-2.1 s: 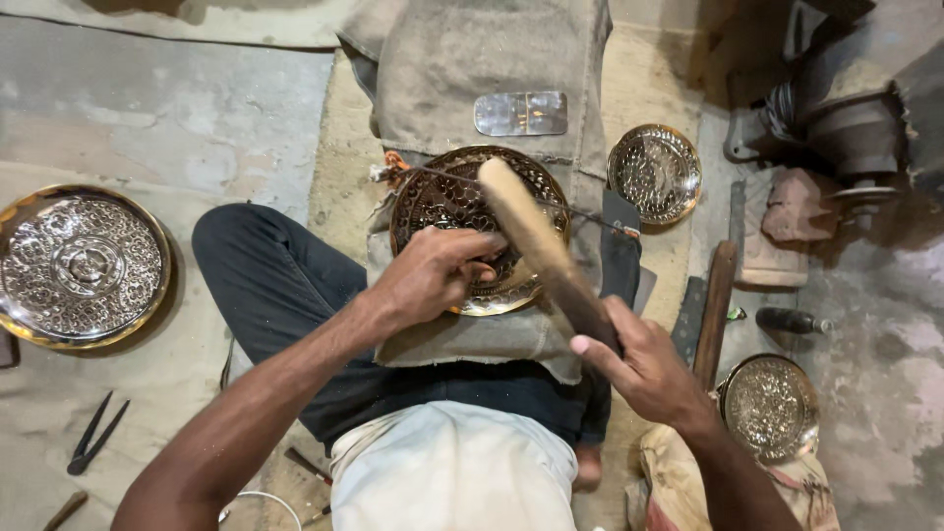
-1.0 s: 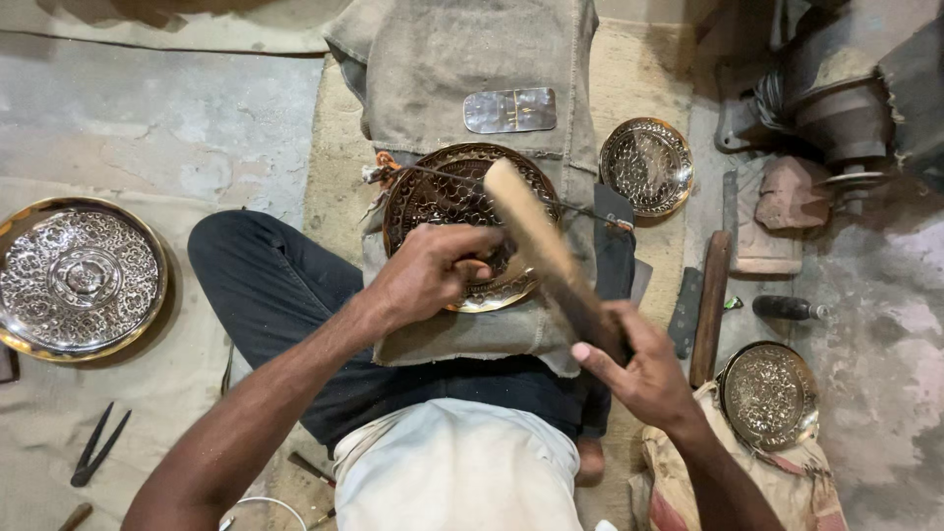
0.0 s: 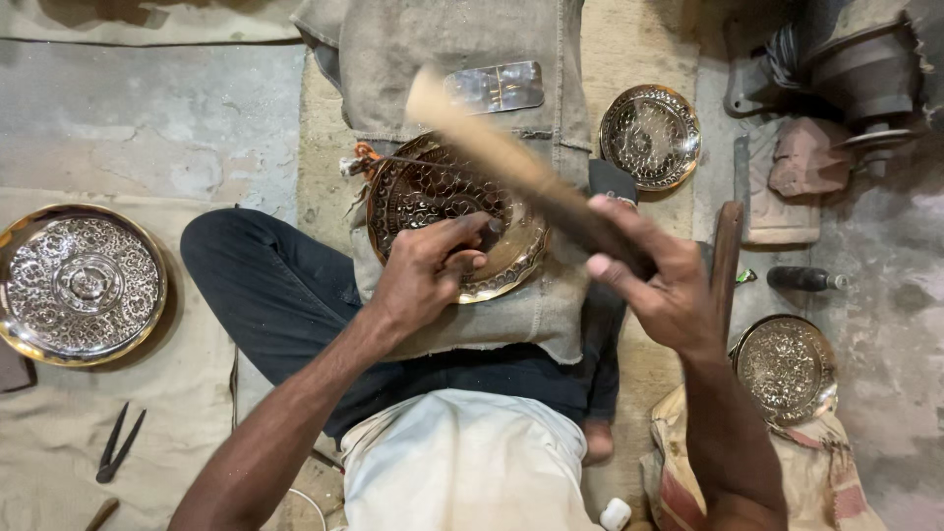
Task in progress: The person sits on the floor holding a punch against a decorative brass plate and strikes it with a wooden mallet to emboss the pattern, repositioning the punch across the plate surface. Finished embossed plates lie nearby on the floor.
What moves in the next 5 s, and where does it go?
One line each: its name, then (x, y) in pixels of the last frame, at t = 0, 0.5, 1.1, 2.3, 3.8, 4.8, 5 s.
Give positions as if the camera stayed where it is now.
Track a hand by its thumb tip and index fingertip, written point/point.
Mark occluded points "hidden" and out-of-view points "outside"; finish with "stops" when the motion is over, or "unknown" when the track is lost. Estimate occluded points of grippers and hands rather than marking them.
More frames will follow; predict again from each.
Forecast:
wooden stick mallet: (534, 180) (567, 153) (541, 214) (623, 129) (528, 175) (505, 219) (529, 185)
small metal punch: (490, 230) (493, 230) (495, 231) (489, 227) (474, 225) (474, 242) (462, 225)
left hand: (479, 254)/(487, 219) (468, 254)/(488, 216) (469, 254)/(493, 224) (477, 252)/(482, 213) (469, 248)/(471, 210) (466, 252)/(475, 222) (475, 252)/(465, 215)
right hand: (592, 264)/(597, 204) (610, 256)/(628, 196) (592, 289)/(594, 231) (641, 236)/(666, 163) (599, 253)/(601, 189) (571, 282)/(566, 219) (587, 266)/(588, 200)

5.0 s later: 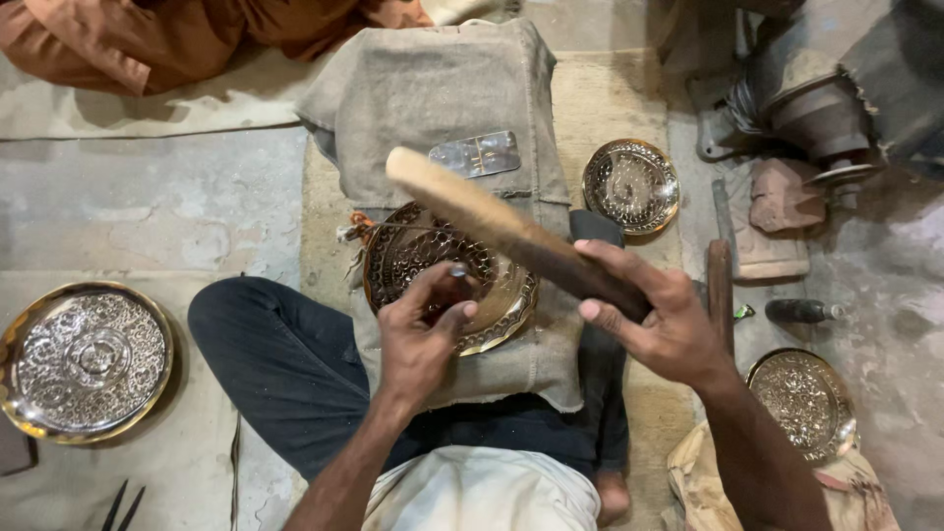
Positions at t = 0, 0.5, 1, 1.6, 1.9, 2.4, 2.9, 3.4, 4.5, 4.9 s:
wooden stick mallet: (519, 237) (484, 245) (466, 182) (469, 236) (462, 211) (481, 257) (484, 269) (478, 239) (422, 233) (456, 273)
small metal punch: (457, 279) (462, 278) (447, 281) (448, 279) (446, 279) (446, 288) (447, 293) (427, 285) (427, 294) (429, 307)
left hand: (472, 305)/(460, 270) (460, 304)/(466, 270) (455, 303)/(460, 276) (454, 300)/(458, 270) (452, 304)/(459, 277) (454, 303)/(459, 276) (459, 303)/(463, 279) (447, 302)/(446, 282) (457, 299)/(447, 289) (448, 301)/(442, 283)
right hand: (582, 311)/(576, 248) (567, 306)/(548, 243) (558, 280)/(545, 214) (552, 290)/(532, 226) (553, 288)/(537, 222) (555, 306)/(532, 251) (551, 318)/(534, 259) (550, 305)/(545, 233) (524, 295)/(503, 227) (528, 315)/(489, 253)

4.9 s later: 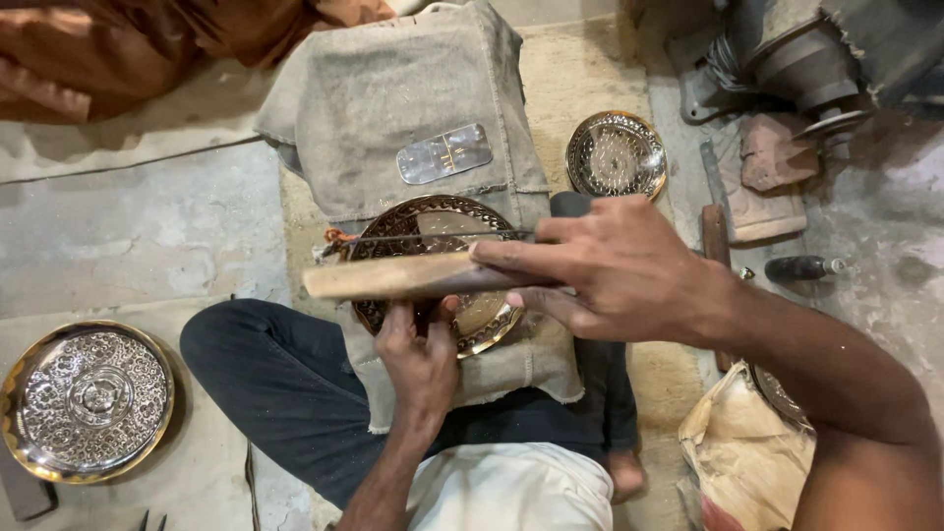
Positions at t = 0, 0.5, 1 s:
wooden stick mallet: (443, 274) (429, 259) (407, 250)
right hand: (521, 309)/(474, 251) (519, 298)/(486, 240) (509, 294)/(479, 228)

